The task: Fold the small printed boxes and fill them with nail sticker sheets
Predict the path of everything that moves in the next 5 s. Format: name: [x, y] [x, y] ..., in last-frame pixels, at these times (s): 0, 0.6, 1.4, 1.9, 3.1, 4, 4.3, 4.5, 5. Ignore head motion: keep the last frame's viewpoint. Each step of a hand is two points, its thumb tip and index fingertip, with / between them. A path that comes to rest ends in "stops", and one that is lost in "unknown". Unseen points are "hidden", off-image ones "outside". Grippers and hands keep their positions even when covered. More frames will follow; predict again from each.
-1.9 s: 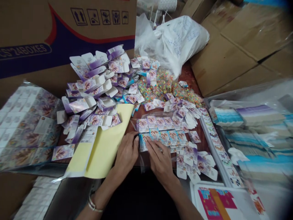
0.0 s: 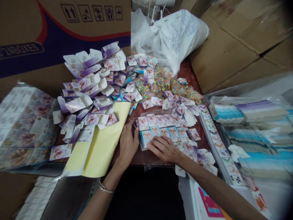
clear plastic pack of small printed boxes: [162, 128] [165, 127] [165, 128] [165, 128] [163, 126] [159, 126] [158, 127] [157, 125] [154, 123]
small blue printed box: [146, 139] [150, 136] [149, 137] [148, 143] [148, 134] [143, 128] [139, 127] stops
left hand: [138, 128]/[136, 120] [139, 121]/[139, 112] [142, 133]/[142, 129] [143, 128]/[140, 123] [140, 153]/[139, 160] [130, 153]/[129, 156] [134, 155]/[131, 159] [132, 154]/[129, 158] [130, 154]/[127, 158]
right hand: [154, 150]/[146, 148] [157, 153]/[148, 150] [154, 142]/[151, 145] [151, 150]/[151, 156] [154, 148]/[148, 146] [147, 148]/[140, 139] [156, 151]/[149, 147] [156, 150]/[150, 143] [165, 148]/[159, 142]

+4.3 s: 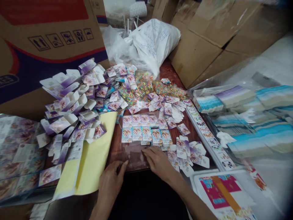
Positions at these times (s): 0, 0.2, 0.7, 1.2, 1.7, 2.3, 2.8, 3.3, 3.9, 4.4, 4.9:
clear plastic pack of small printed boxes: [146, 130] [145, 128] [142, 127] [141, 128] [141, 126] [139, 127] [140, 126] [140, 128] [142, 126] stops
left hand: [126, 162]/[124, 167] [123, 162]/[123, 166] [121, 162]/[120, 167] [141, 166]/[140, 154] [147, 167]/[146, 152] [159, 168]/[158, 153] [160, 171]/[158, 156] [160, 173]/[158, 157] [158, 173]/[158, 157] [155, 170]/[157, 155] [152, 172]/[158, 161]
right hand: [146, 154]/[140, 151] [146, 152]/[139, 147] [155, 149]/[148, 144] [148, 148]/[145, 143] [149, 146]/[146, 143] [159, 142]/[156, 141] [152, 146]/[148, 142] [150, 149]/[147, 149] [131, 152]/[124, 150] unknown

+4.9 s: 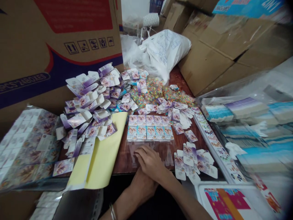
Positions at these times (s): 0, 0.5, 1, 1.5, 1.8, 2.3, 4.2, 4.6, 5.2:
left hand: [158, 175]/[164, 165] [158, 177]/[159, 164] [150, 175]/[152, 161] [160, 174]/[159, 157] [165, 175]/[162, 157] [127, 160]/[124, 160] [122, 170]/[119, 171] [123, 167]/[136, 159] [128, 165]/[133, 159]
right hand: [138, 154]/[135, 154] [142, 147]/[137, 145] [132, 149]/[126, 142] [158, 151]/[152, 146] [163, 144]/[157, 141] [146, 164]/[140, 163] unknown

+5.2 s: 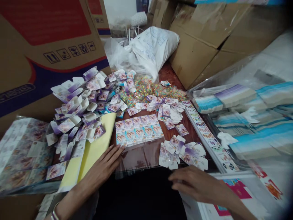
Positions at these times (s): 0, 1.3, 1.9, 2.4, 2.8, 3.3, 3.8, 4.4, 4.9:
clear plastic pack of small printed boxes: [139, 130] [139, 131] [141, 133] [143, 128] [145, 125] [145, 126] [145, 127] [146, 125] [143, 141]
left hand: [117, 164]/[123, 157] [116, 160]/[123, 158] [117, 151]/[121, 152] [121, 136]/[120, 138] [124, 130]/[124, 136] [124, 131]/[123, 130] [128, 144]/[119, 131] [136, 136]/[125, 129] [116, 135]/[111, 125]
right hand: [172, 189]/[166, 185] [167, 145]/[161, 146] [170, 129]/[166, 131] [168, 124]/[167, 127] [167, 124]/[169, 131] [168, 126]/[168, 130] [169, 123]/[167, 118] [160, 128]/[166, 122] [171, 122]/[173, 115]

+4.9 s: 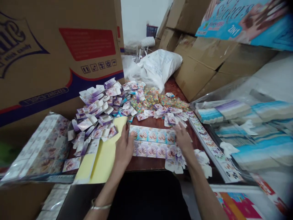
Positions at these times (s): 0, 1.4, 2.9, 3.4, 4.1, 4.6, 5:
white label sticker: [93, 147] [93, 147] [94, 151] [93, 150] [99, 146] [106, 146] [162, 134]
left hand: [131, 134]/[126, 125] [96, 153]/[90, 153] [89, 156]/[85, 145] [89, 156]/[86, 145] [88, 158]/[93, 150] [88, 157]/[93, 151] [90, 156]/[93, 152]
right hand: [178, 128]/[179, 122] [105, 155]/[103, 156] [95, 151]/[94, 153] [93, 151]/[91, 153] [102, 143]/[102, 145] [111, 142]/[111, 144] [162, 137]/[161, 136]

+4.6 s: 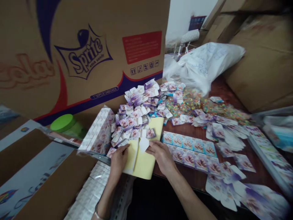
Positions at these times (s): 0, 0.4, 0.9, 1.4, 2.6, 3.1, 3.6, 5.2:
clear plastic pack of small printed boxes: [189, 153] [189, 153] [189, 153] [189, 153] [189, 151] [189, 151] [197, 143] [188, 145]
white label sticker: [144, 145] [210, 150] [186, 144] [189, 143] [189, 143] [189, 143] [196, 149] hidden
left hand: [126, 149]/[129, 145] [127, 149]/[128, 145] [126, 148]/[128, 145] [158, 152]/[159, 143] [168, 150]/[165, 137] [174, 156]/[169, 140] [171, 149]/[160, 134] [138, 131]/[133, 120]
right hand: [150, 143]/[149, 145] [212, 154]/[209, 152] [188, 151]/[182, 146] [190, 163]/[188, 149] [227, 151]/[221, 146] [210, 140]/[203, 143] [226, 152]/[224, 140] [198, 150]/[197, 131]

